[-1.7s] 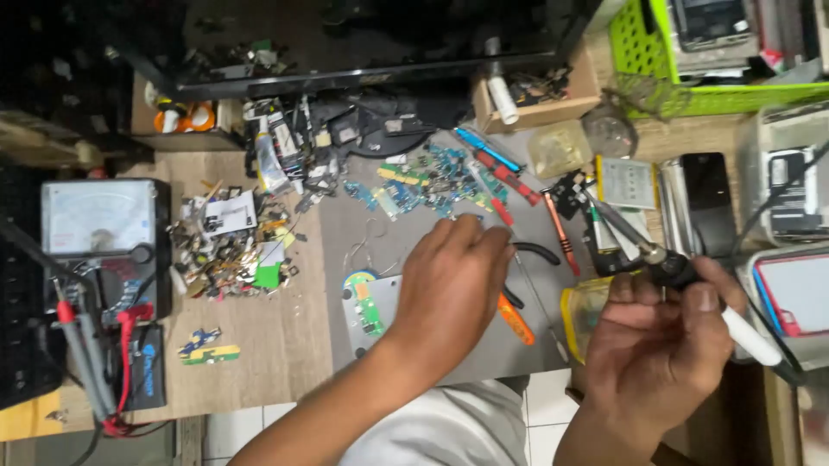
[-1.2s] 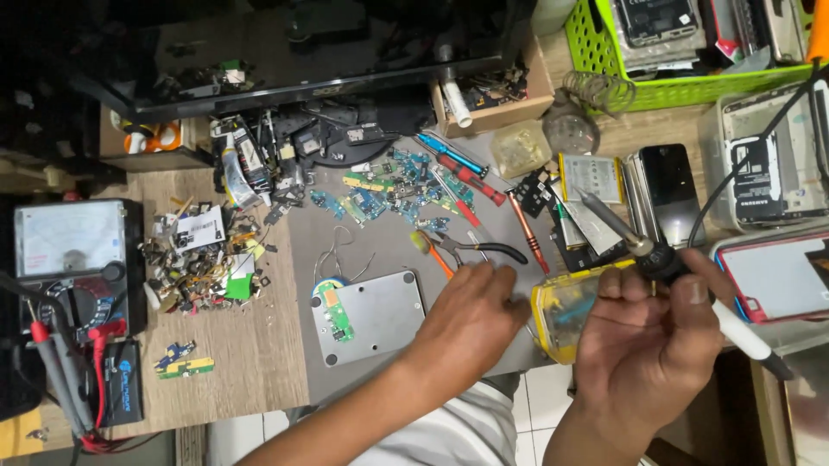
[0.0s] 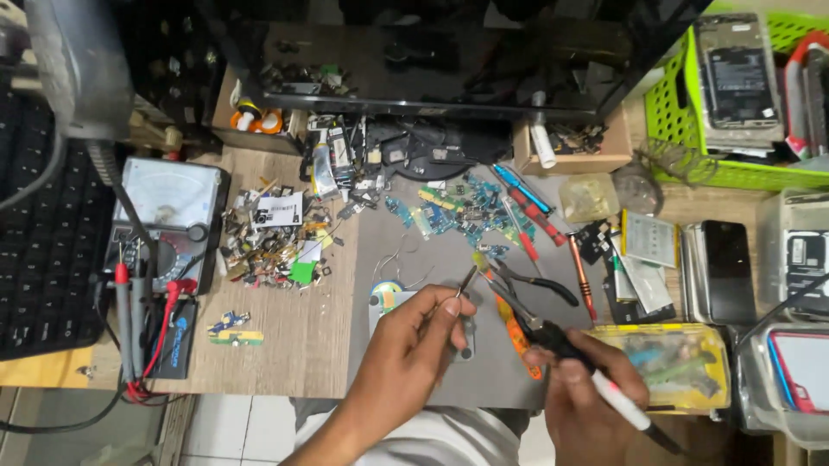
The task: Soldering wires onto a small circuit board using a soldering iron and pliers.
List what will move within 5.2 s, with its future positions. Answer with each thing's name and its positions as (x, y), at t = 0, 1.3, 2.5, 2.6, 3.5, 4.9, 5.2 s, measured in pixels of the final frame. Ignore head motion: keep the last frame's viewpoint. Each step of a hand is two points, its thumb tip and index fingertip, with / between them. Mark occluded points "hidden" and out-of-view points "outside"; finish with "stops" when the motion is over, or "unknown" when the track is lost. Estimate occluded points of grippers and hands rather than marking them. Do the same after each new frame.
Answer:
soldering iron with black and white handle: (570, 352) (524, 355) (556, 340) (552, 343) (565, 331) (561, 328) (563, 323)
thin metal scalpel: (456, 298) (428, 301) (430, 295) (430, 298) (432, 301) (442, 304) (440, 306)
left hand: (453, 301)/(474, 315) (422, 308)/(448, 317) (423, 302)/(447, 309) (425, 305)/(449, 310) (429, 307)/(451, 314) (440, 312)/(462, 316) (437, 311)/(462, 318)
right hand: (571, 357)/(569, 337) (510, 376)/(527, 362) (542, 341)/(569, 330) (543, 343)/(554, 327) (568, 318)/(570, 331) (570, 309)/(568, 309) (575, 306)/(570, 316)

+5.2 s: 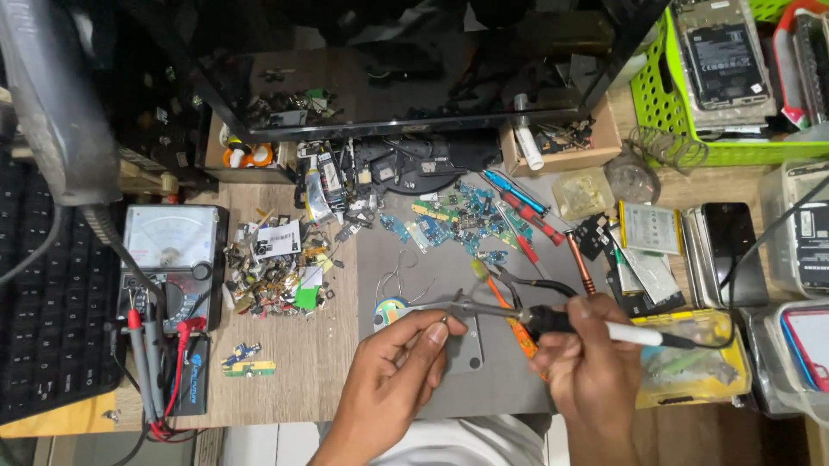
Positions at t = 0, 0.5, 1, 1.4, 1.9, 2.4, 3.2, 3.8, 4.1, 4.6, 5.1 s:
soldering iron with black and white handle: (570, 324) (578, 331) (568, 337) (556, 360) (549, 367) (546, 366) (544, 363) (540, 355) (575, 349) (579, 348) (581, 345)
right hand: (580, 306)/(577, 316) (587, 312)/(578, 317) (561, 352)/(573, 327) (541, 371)/(546, 369) (580, 402)/(539, 397) (603, 434)/(546, 409) (595, 425)/(542, 405) (569, 399)/(550, 384) (559, 355)/(578, 338) (579, 347)/(590, 341) (576, 343)/(586, 337)

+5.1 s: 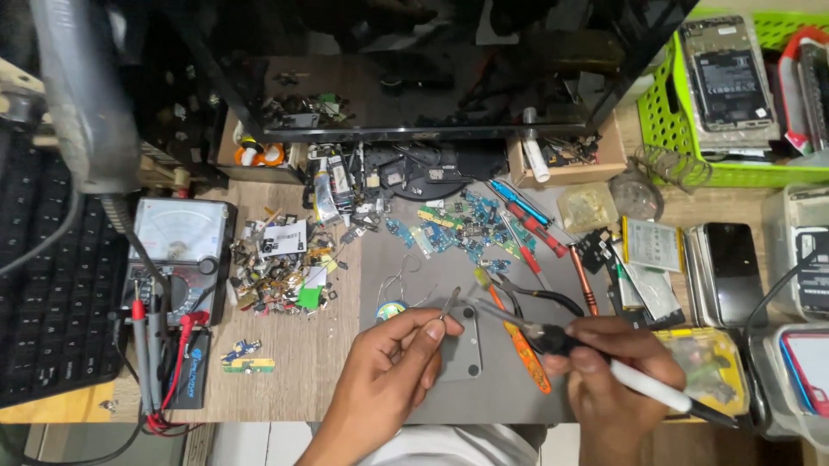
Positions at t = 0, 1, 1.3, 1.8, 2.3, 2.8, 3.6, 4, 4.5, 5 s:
soldering iron with black and white handle: (580, 355) (575, 357) (557, 356) (559, 362) (580, 350) (579, 342) (577, 341) (579, 349) (581, 354) (586, 351)
right hand: (576, 351)/(585, 346) (558, 369)/(586, 349) (537, 374)/(566, 357) (550, 392)/(568, 384) (560, 353)/(587, 341) (582, 339)/(587, 328) (572, 342)/(588, 330) (557, 356)/(585, 342) (562, 369)/(592, 354) (565, 365)/(599, 347)

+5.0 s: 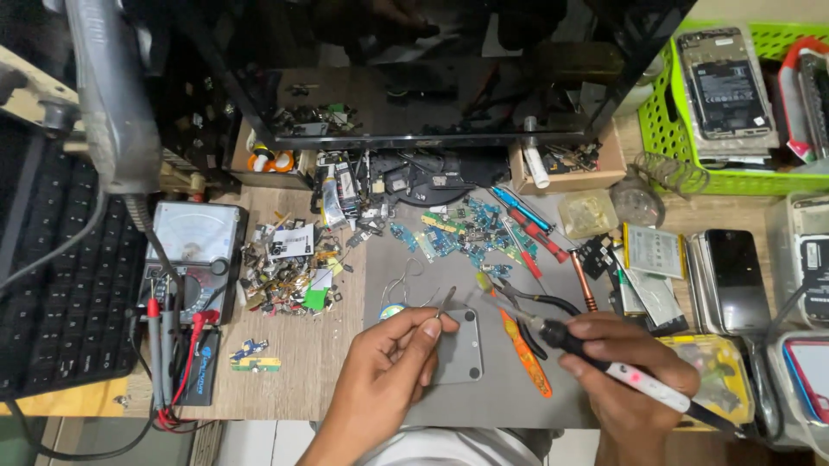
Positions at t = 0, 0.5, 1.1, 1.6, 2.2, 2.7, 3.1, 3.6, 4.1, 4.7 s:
soldering iron with black and white handle: (583, 352) (599, 347) (584, 339) (590, 337) (563, 360) (564, 361) (600, 334) (614, 323) (575, 340) (523, 356)
thin metal scalpel: (438, 315) (445, 321) (444, 321) (440, 321) (441, 318) (439, 316) (400, 315) (334, 314) (339, 340) (355, 294)
left hand: (433, 325)/(458, 328) (441, 329)/(465, 334) (443, 333)/(465, 332) (438, 329)/(463, 334) (438, 327)/(462, 332) (435, 324)/(461, 330) (395, 319)/(416, 310) (336, 319)/(342, 300) (348, 338)/(333, 306) (400, 363)/(382, 305)
right hand: (563, 366)/(596, 349) (591, 348)/(607, 333) (590, 330)/(588, 326) (593, 333)/(593, 320) (546, 374)/(568, 364) (548, 380)/(571, 372) (594, 340)/(616, 324) (629, 315)/(616, 314) (585, 337)/(577, 316) (525, 365)/(524, 336)

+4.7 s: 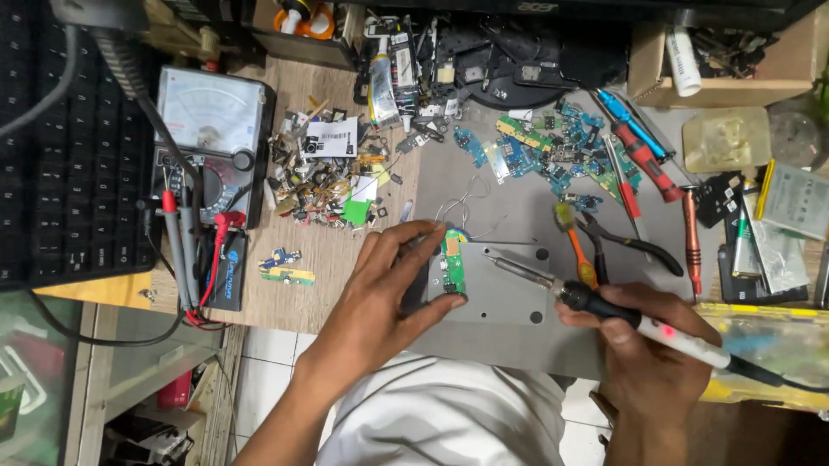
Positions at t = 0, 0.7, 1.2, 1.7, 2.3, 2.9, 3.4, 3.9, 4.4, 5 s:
soldering iron with black and white handle: (611, 312) (608, 315) (611, 329) (616, 321) (611, 318) (605, 310) (604, 320) (597, 322) stops
small green circuit board: (453, 264) (470, 271) (474, 269) (475, 271) (477, 272) (477, 273) (474, 272) (479, 270) stops
left hand: (459, 301)/(445, 231) (471, 306)/(470, 238) (473, 306)/(472, 235) (473, 306)/(474, 236) (474, 306)/(475, 237) (474, 307)/(475, 235) (478, 304)/(471, 235) stops
right hand: (615, 324)/(615, 289) (606, 329)/(608, 296) (591, 334)/(603, 312) (592, 329)/(611, 308) (594, 326)/(603, 304) (590, 315)/(598, 294) (577, 318)/(587, 301) (576, 322)/(579, 305) stops

